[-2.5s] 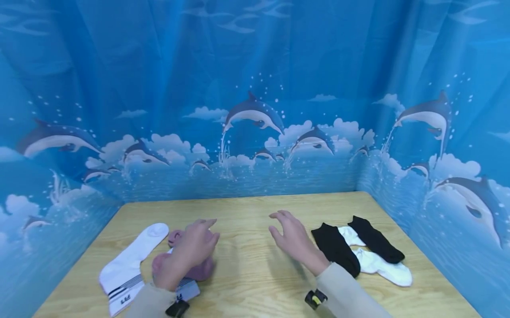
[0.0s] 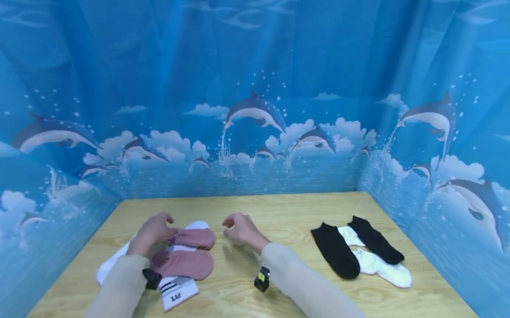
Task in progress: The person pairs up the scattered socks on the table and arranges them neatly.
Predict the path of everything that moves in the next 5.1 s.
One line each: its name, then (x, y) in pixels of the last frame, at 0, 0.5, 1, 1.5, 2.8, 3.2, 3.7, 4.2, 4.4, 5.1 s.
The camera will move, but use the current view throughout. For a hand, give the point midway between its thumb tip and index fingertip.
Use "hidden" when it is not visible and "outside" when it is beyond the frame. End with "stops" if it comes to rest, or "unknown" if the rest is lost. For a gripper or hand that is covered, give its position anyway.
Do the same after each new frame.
pink ankle sock: (192, 238) (192, 238) (192, 238) (200, 235) (200, 232) (203, 229) (207, 227) (210, 226) (212, 226) (218, 224)
left hand: (173, 227) (171, 229) (170, 230) (171, 230) (169, 229) (172, 225) (175, 223) (177, 223) (178, 222) (184, 222)
right hand: (223, 230) (216, 233) (215, 235) (215, 237) (213, 236) (216, 233) (216, 230) (219, 227) (221, 225) (225, 224)

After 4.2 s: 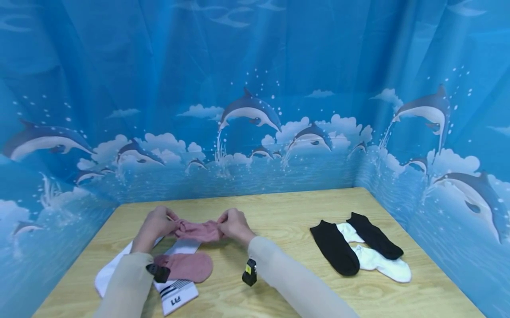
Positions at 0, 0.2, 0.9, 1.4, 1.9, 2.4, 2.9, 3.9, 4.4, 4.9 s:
pink ankle sock: (199, 231) (201, 230) (207, 228) (211, 228) (214, 228) (217, 229) (221, 229) (227, 227) (231, 228) (235, 226)
left hand: (175, 225) (176, 225) (182, 224) (187, 223) (190, 224) (195, 223) (198, 223) (205, 221) (209, 221) (213, 220)
right hand: (217, 228) (218, 227) (223, 225) (227, 223) (230, 223) (233, 224) (237, 225) (244, 223) (247, 222) (250, 221)

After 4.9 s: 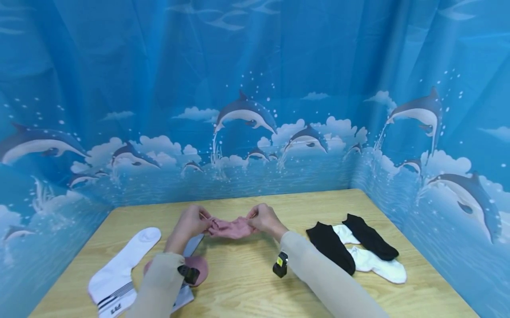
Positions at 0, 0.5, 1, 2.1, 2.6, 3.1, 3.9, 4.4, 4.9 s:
pink ankle sock: (231, 229) (234, 229) (238, 228) (245, 227) (250, 227) (253, 227) (257, 228) stops
left hand: (209, 223) (212, 222) (216, 222) (225, 220) (229, 220) (233, 221) (235, 222) stops
right hand: (246, 223) (250, 223) (253, 223) (259, 221) (264, 221) (267, 221) (270, 221) (272, 223) (274, 224)

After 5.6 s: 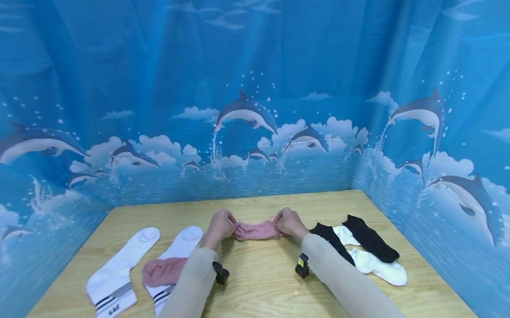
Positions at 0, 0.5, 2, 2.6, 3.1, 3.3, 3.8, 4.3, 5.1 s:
left hand: (236, 226) (236, 227) (235, 229) (234, 226) (229, 225) (224, 227) (211, 231) (198, 234) (172, 244)
right hand: (274, 226) (274, 227) (274, 227) (274, 223) (265, 220) (260, 222) (250, 226) (240, 232) (230, 243)

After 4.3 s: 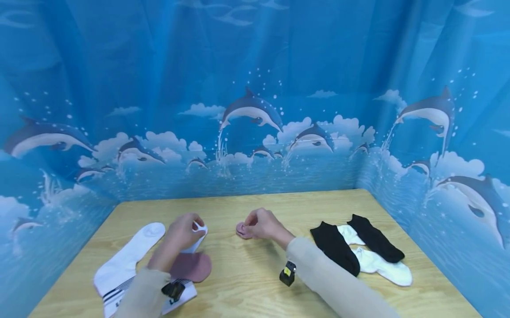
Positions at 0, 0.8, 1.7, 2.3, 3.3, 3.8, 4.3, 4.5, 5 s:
left hand: (203, 230) (178, 239) (159, 249) (154, 253) (153, 259) (152, 261) (153, 261) (154, 260) (155, 256)
right hand: (245, 229) (234, 240) (222, 249) (215, 255) (208, 260) (206, 261) (206, 262) (207, 261) (209, 257)

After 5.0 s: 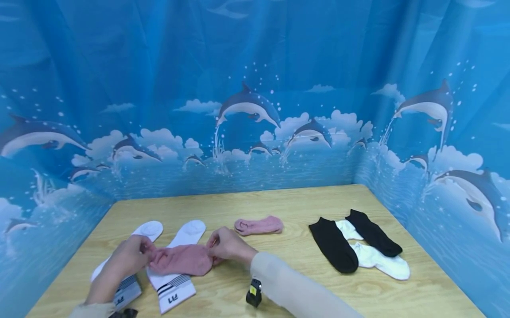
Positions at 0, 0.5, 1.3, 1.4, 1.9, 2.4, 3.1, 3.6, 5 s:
pink ankle sock: (182, 260) (185, 256) (193, 251) (194, 250) (199, 246) (203, 243) (211, 238) (217, 235) (234, 224)
left hand: (153, 255) (158, 251) (167, 246) (168, 245) (172, 242) (178, 239) (188, 234) (198, 230) (212, 222)
right hand: (207, 255) (210, 252) (216, 246) (217, 246) (220, 240) (224, 237) (229, 232) (233, 227) (248, 215)

